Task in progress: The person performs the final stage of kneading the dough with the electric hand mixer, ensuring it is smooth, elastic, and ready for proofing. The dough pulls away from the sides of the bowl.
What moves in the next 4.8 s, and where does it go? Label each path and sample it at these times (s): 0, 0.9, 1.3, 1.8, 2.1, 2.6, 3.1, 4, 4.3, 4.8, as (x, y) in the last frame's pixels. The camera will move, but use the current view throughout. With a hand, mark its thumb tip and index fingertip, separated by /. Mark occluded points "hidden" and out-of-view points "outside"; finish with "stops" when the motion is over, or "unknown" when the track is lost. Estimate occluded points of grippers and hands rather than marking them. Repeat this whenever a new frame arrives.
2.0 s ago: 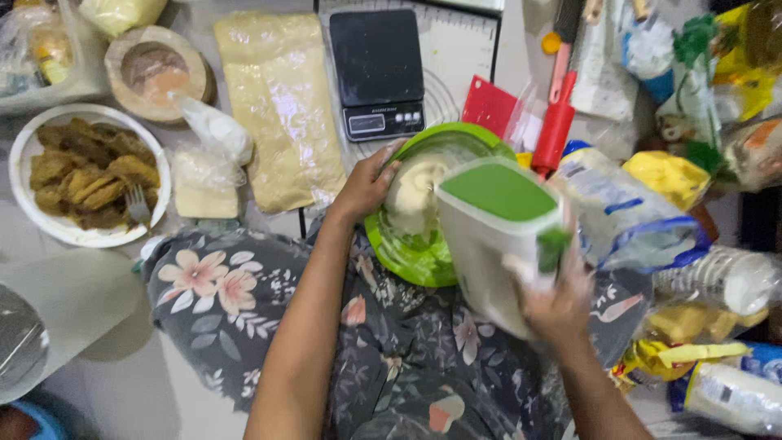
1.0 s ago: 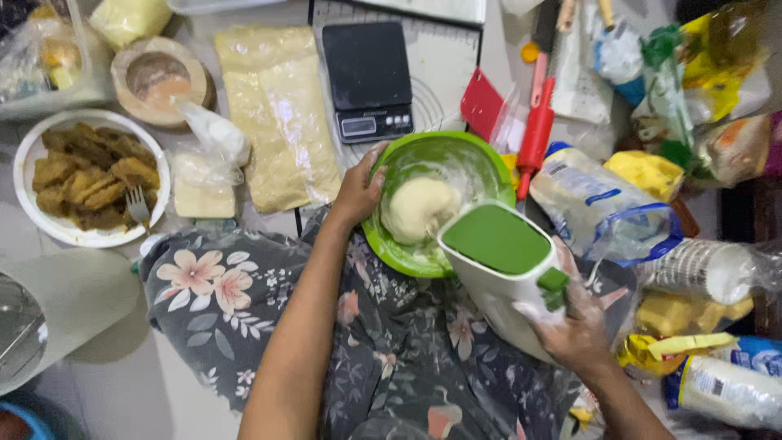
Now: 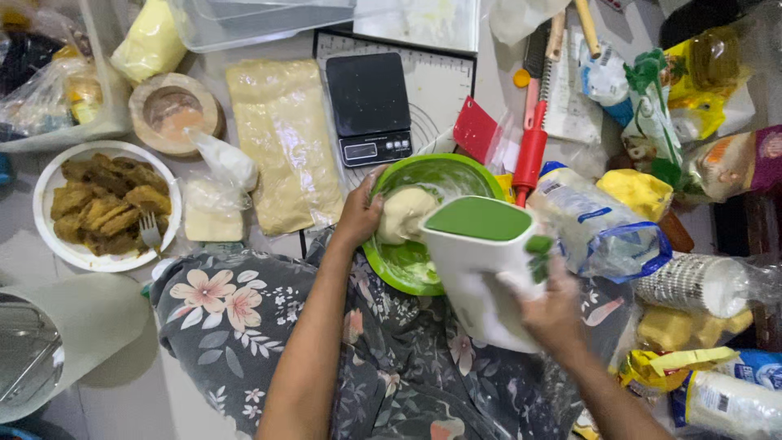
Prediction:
white and green electric hand mixer: (486, 269) (485, 276) (480, 251) (480, 252) (482, 268) (517, 288) (520, 269) (434, 261) (568, 307) (450, 261)
ball of dough: (407, 214) (406, 218) (399, 209) (398, 209) (404, 218) (413, 231) (412, 221) (400, 204) (421, 239) (402, 194)
left hand: (380, 197)/(387, 164) (378, 204)/(383, 170) (370, 195)/(372, 164) (373, 185)/(376, 163) (373, 187)/(373, 166) (383, 189)/(387, 166) (374, 195)/(378, 171) (377, 204)/(379, 173) (375, 206)/(378, 179) (371, 197)/(373, 168)
right hand: (503, 279)/(525, 245) (502, 287)/(520, 248) (497, 243)/(519, 211) (492, 245)/(517, 217) (500, 263)/(522, 237) (539, 288)/(554, 257) (542, 261)/(560, 231) (442, 309)/(477, 245) (596, 333)/(623, 260) (469, 310)/(491, 246)

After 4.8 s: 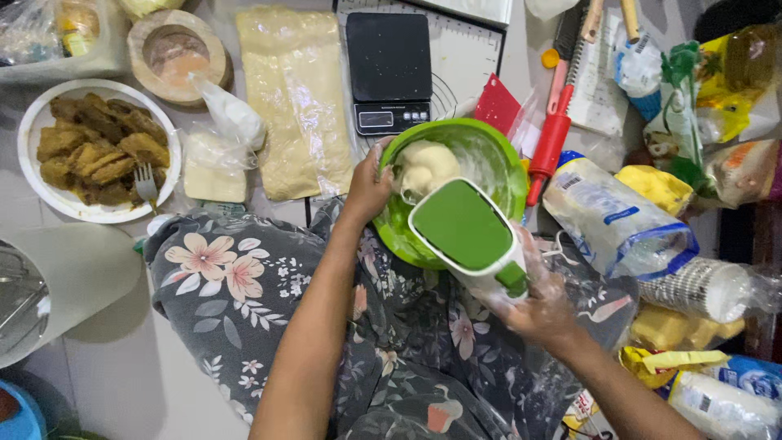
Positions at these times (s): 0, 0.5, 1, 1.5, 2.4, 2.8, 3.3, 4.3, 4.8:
white and green electric hand mixer: (470, 242) (546, 249) (512, 269) (547, 265) (540, 266) (503, 299) (554, 271) (476, 243) (469, 244)
ball of dough: (426, 167) (434, 182) (441, 181) (436, 184) (434, 190) (434, 208) (434, 192) (418, 170) (416, 169)
left hand: (388, 169)/(393, 138) (388, 165)/(393, 136) (392, 176)/(414, 135) (388, 182)/(397, 138) (391, 190)/(397, 147) (390, 184)/(407, 143) (391, 197)/(401, 151) (387, 189)/(397, 143) (385, 185)/(395, 138)
right hand: (485, 295)/(517, 230) (581, 272)/(620, 217) (522, 296)/(566, 247) (583, 254)/(608, 235) (572, 258)/(571, 230) (515, 325)/(557, 275) (595, 251)/(611, 233) (489, 253)/(529, 194) (476, 262)/(523, 199)

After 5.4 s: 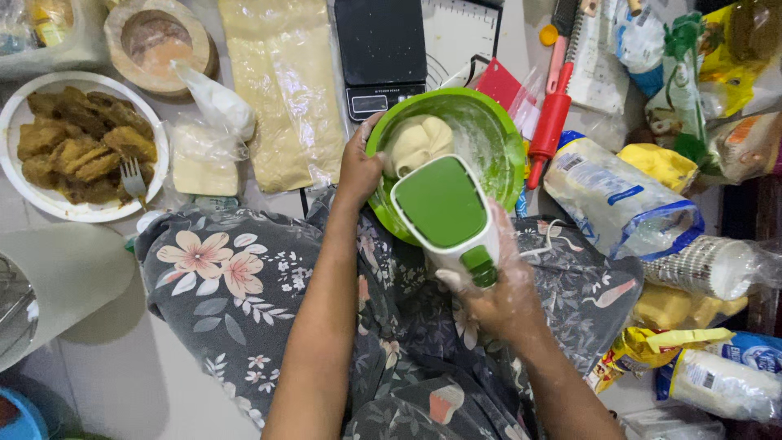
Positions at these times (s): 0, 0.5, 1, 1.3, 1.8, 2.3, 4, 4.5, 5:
white and green electric hand mixer: (447, 220) (550, 233) (503, 248) (574, 244) (497, 246) (559, 268) (491, 246) (555, 294) (514, 231)
green mixing bowl: (445, 166) (441, 172) (446, 190) (439, 191) (445, 190) (440, 188) (446, 181) (449, 188) (441, 185)
ball of dough: (419, 144) (423, 160) (432, 172) (435, 180) (424, 172) (421, 202) (426, 161) (431, 205) (424, 164)
left hand: (381, 164)/(386, 115) (375, 160)/(383, 117) (385, 173)/(405, 131) (388, 177)/(390, 133) (387, 181)/(396, 134) (386, 226)/(348, 188) (417, 128)/(419, 108) (412, 138)/(419, 116) (404, 133)/(406, 114)
right hand: (446, 267)/(497, 196) (584, 226)/(631, 175) (504, 272)/(563, 219) (626, 215)/(630, 189) (507, 252)/(575, 201) (624, 252)/(609, 235) (525, 258)/(563, 229) (591, 320)/(603, 275) (540, 239)/(571, 205)

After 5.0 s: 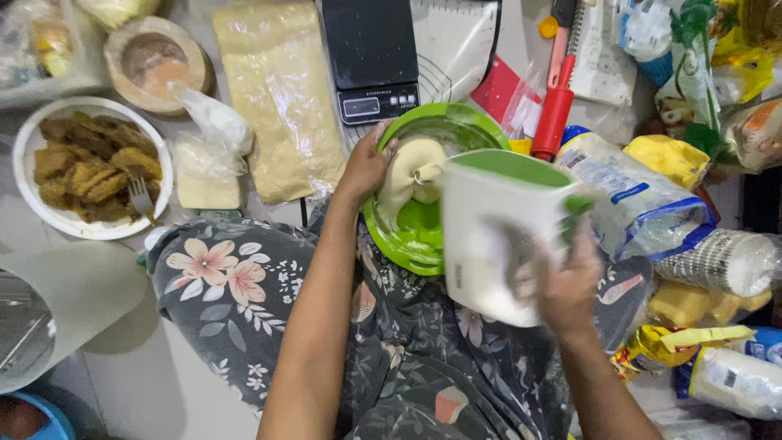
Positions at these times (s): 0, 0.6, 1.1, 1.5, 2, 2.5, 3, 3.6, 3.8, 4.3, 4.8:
white and green electric hand mixer: (507, 236) (497, 276) (472, 234) (591, 265) (516, 245) (566, 252) (493, 243) (480, 233) (487, 237) (565, 296) (520, 242)
ball of dough: (414, 171) (418, 198) (408, 167) (418, 188) (413, 185) (419, 185) (407, 181) (405, 172) (407, 173) (426, 207) (413, 171)
right hand: (533, 244)/(565, 209) (547, 339)/(550, 271) (504, 262)/(537, 200) (650, 255)/(632, 271) (561, 245)/(565, 225) (617, 257)/(618, 249) (530, 273)/(553, 211) (516, 263)/(543, 194) (524, 262)/(555, 197) (605, 312)/(625, 271) (560, 228)/(566, 225)

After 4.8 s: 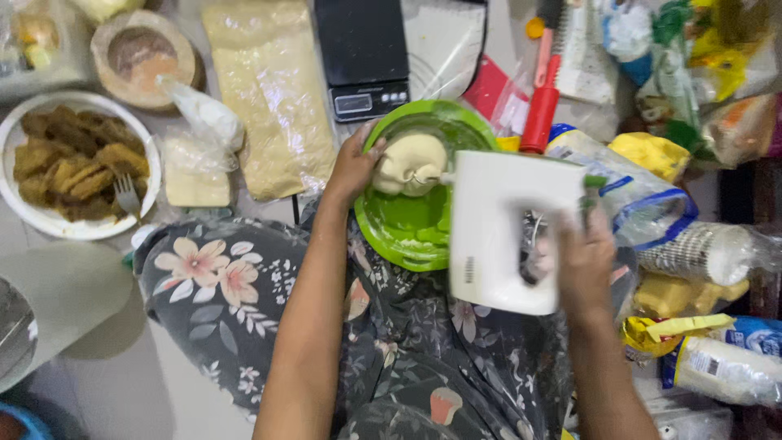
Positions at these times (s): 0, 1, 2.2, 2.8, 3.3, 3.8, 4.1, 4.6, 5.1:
white and green electric hand mixer: (516, 232) (502, 237) (462, 221) (524, 241) (478, 274) (450, 229) (460, 231) (573, 300) (443, 232)
ball of dough: (409, 164) (398, 167) (406, 136) (406, 180) (398, 191) (389, 151) (388, 164) (414, 209) (389, 157)
left hand: (386, 139)/(386, 119) (362, 162)/(350, 141) (411, 103)/(427, 85) (374, 127)/(384, 97) (372, 125)/(389, 98) (369, 126)/(383, 92) (367, 130)/(380, 97) stops
right hand: (554, 217)/(560, 215) (543, 219)/(555, 201) (473, 248)/(527, 201) (589, 228)/(574, 229) (503, 311)/(532, 251) (467, 241)/(518, 184) (476, 221)/(524, 165) (619, 285)/(618, 257) (461, 270)/(509, 217)

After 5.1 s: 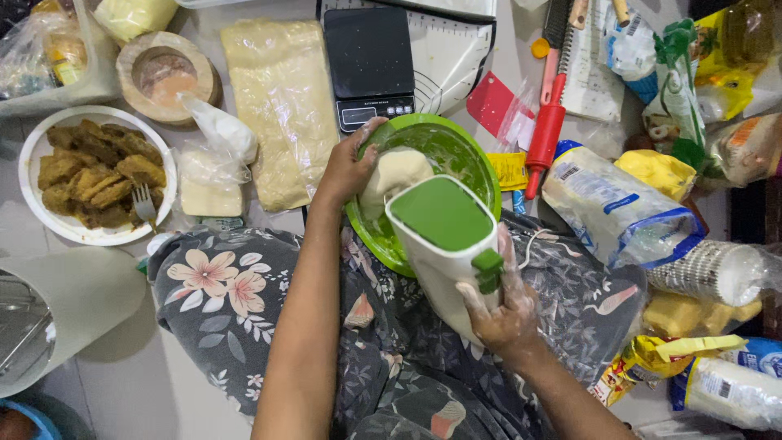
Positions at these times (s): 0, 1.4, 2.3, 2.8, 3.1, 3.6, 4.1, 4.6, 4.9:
white and green electric hand mixer: (447, 251) (432, 248) (568, 309) (472, 234) (529, 265) (496, 260) (541, 291) (460, 252) (463, 245)
ball of dough: (396, 177) (395, 177) (419, 216) (394, 173) (404, 197) (403, 189) (408, 208) (399, 184) (392, 179)
left hand: (370, 151)/(383, 120) (370, 155)/(382, 124) (369, 162)/(377, 129) (369, 150)/(377, 119) (368, 159)/(371, 126) (374, 155)/(381, 121) (366, 165)/(368, 130) (378, 158)/(381, 122) (370, 160)/(371, 125)
right hand: (465, 288)/(511, 237) (451, 307)/(485, 249) (616, 305)/(626, 270) (497, 241)/(536, 192) (579, 247)/(582, 228) (516, 273)/(556, 225) (571, 298)/(600, 257) (479, 285)/(520, 228) (474, 264)/(510, 212)

